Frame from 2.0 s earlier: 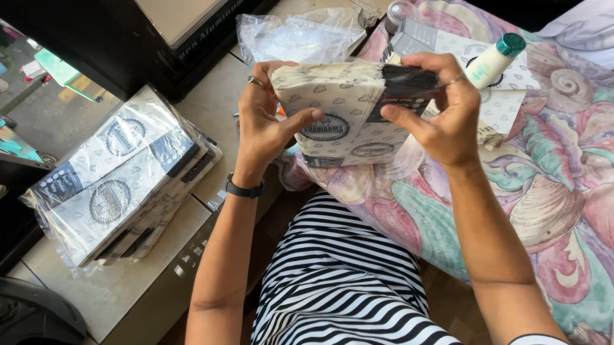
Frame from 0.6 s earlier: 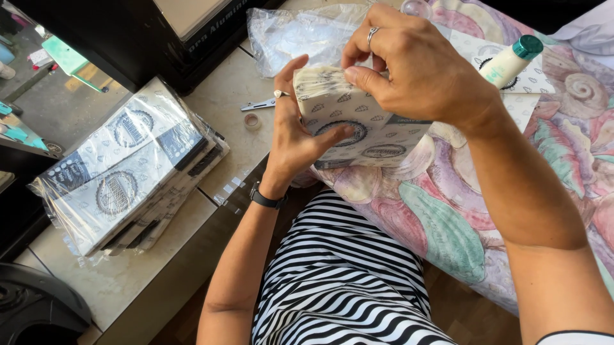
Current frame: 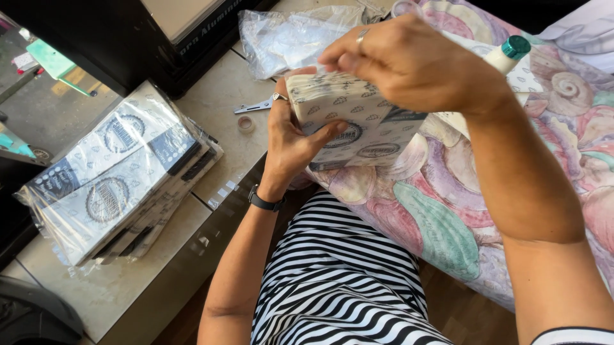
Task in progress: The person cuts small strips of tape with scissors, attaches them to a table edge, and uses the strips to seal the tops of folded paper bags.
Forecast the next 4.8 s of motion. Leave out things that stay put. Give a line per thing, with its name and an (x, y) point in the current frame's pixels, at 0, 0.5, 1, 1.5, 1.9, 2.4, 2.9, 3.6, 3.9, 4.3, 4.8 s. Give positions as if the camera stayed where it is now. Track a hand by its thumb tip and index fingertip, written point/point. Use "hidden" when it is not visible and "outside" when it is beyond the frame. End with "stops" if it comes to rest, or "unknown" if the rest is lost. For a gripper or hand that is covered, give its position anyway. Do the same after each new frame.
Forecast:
stack of printed paper bags in a clear plastic sleeve: (357, 119) (354, 114) (380, 114) (393, 96) (386, 128) (398, 130) (372, 144) (365, 151) (372, 141) (426, 120) (414, 129)
left hand: (345, 122)/(316, 75) (342, 122)/(277, 45) (372, 90)/(364, 94) (314, 90)/(313, 80) (326, 113)/(319, 120) (343, 128)/(332, 113) (334, 111)/(308, 110) (323, 122)/(312, 125) (344, 118)/(329, 102) (445, 104)/(479, 40) (403, 92)/(433, 90)
right hand: (336, 58)/(323, 61) (392, 114)/(384, 61) (403, 105)/(432, 47) (439, 131)/(467, 84) (413, 141)/(436, 128) (426, 155)/(446, 135) (406, 155)/(437, 127) (361, 193)/(369, 149) (387, 183)/(402, 120) (464, 112)/(494, 74) (456, 151)/(505, 57)

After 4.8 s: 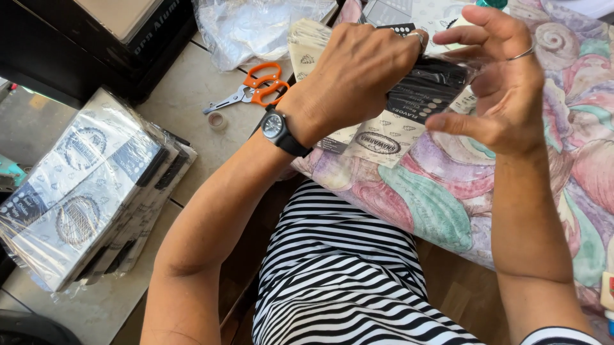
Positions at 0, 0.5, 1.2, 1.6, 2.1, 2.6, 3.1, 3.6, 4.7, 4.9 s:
stack of printed paper bags in a clear plastic sleeve: (384, 105) (351, 76) (352, 109) (355, 126) (364, 121) (375, 116) (360, 140) (360, 143) (356, 142) (361, 134)
left hand: (369, 66)/(399, 61) (322, 54)/(300, 9) (299, 87)/(288, 99) (311, 101)/(302, 116) (330, 117)/(305, 106) (342, 129)/(310, 103) (328, 127)/(291, 109) (374, 202)/(362, 149) (336, 173)/(361, 154) (329, 145)/(360, 124)
right hand: (429, 125)/(470, 14) (423, 120)/(441, 77) (407, 113)/(423, 89) (402, 139)/(421, 110) (418, 137)/(434, 109) (404, 141)/(446, 111) (398, 155)/(430, 119) (371, 205)/(393, 157) (384, 190)/(391, 156) (413, 156)/(422, 140)

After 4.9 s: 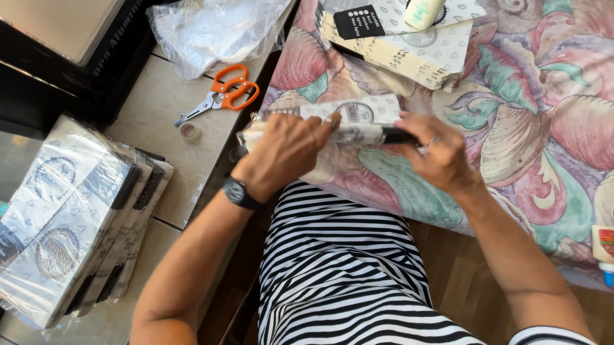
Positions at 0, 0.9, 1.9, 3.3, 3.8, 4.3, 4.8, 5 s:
stack of printed paper bags in a clear plastic sleeve: (336, 127) (340, 130) (341, 136) (375, 78) (345, 88) (368, 78) (358, 80) (368, 75)
left hand: (304, 142)/(332, 117) (342, 139)/(347, 111) (289, 123)/(270, 121) (344, 99)/(335, 25) (349, 88)/(340, 33) (361, 71)/(349, 31) (352, 65)/(338, 26) (358, 59)/(341, 29)
right hand: (392, 141)/(398, 124) (358, 140)/(361, 103) (355, 103)/(357, 89) (391, 81)/outside (335, 122)/(361, 27) (406, 89)/outside (415, 43)/(443, 10) (430, 34)/(460, 9)

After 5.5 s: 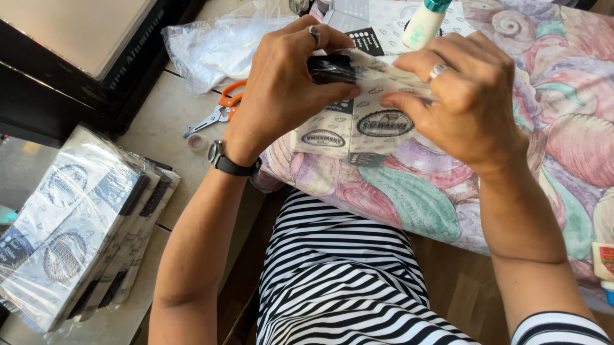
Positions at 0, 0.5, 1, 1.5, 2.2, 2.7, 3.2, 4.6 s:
stack of printed paper bags in a clear plastic sleeve: (363, 107) (363, 111) (364, 111) (366, 110) (360, 112) (361, 119) (376, 104) (323, 95)
left hand: (355, 92)/(348, 50) (353, 117)/(357, 45) (355, 123)/(358, 49) (358, 125)/(356, 46) (365, 116)/(350, 31) (352, 118)/(371, 56) (352, 93)/(337, 85) (260, 33)/(258, 28)
right hand: (373, 96)/(404, 69) (379, 93)/(381, 63) (382, 67)/(396, 61) (410, 56)/(385, 67) (369, 139)/(376, 57) (375, 119)/(375, 61) (393, 108)/(477, 12) (414, 140)/(400, 137)

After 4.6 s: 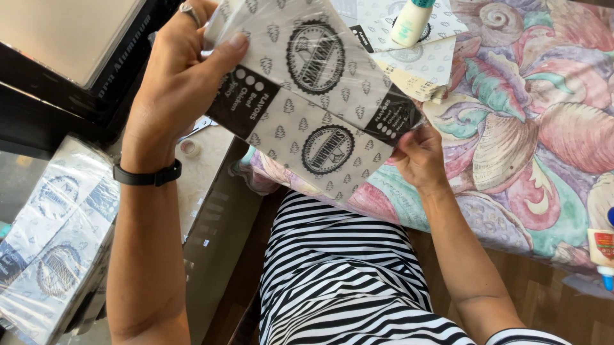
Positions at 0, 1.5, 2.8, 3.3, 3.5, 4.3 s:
stack of printed paper bags in a clear plastic sleeve: (312, 96) (313, 102) (320, 154) stops
left hand: (244, 38)/(242, 33) (250, 69)/(257, 56) (301, 98)/(307, 90) (305, 97)/(305, 96) (318, 113)/(307, 104) (317, 98)/(302, 108)
right hand: (405, 136)/(392, 134) (396, 125)/(398, 110) (380, 200)/(373, 180) (374, 193)/(373, 189) (378, 198)/(375, 188) (376, 186)/(366, 182)

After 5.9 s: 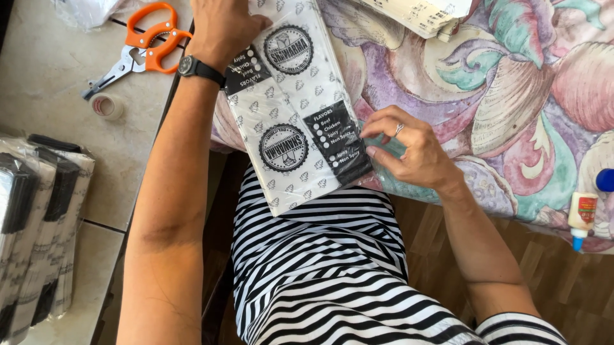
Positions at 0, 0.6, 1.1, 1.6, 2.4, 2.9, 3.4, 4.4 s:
stack of printed paper bags in a clear plastic sleeve: (288, 101) (287, 101) (288, 103) (291, 107) (295, 114) (295, 111) (292, 113) (293, 84)
right hand: (365, 151)/(362, 137) (354, 158)/(347, 145) (347, 179)/(344, 151) (361, 186)/(362, 135) (359, 179)/(365, 172) (341, 186)/(345, 180) (340, 182)/(372, 116) (382, 118)/(384, 74)

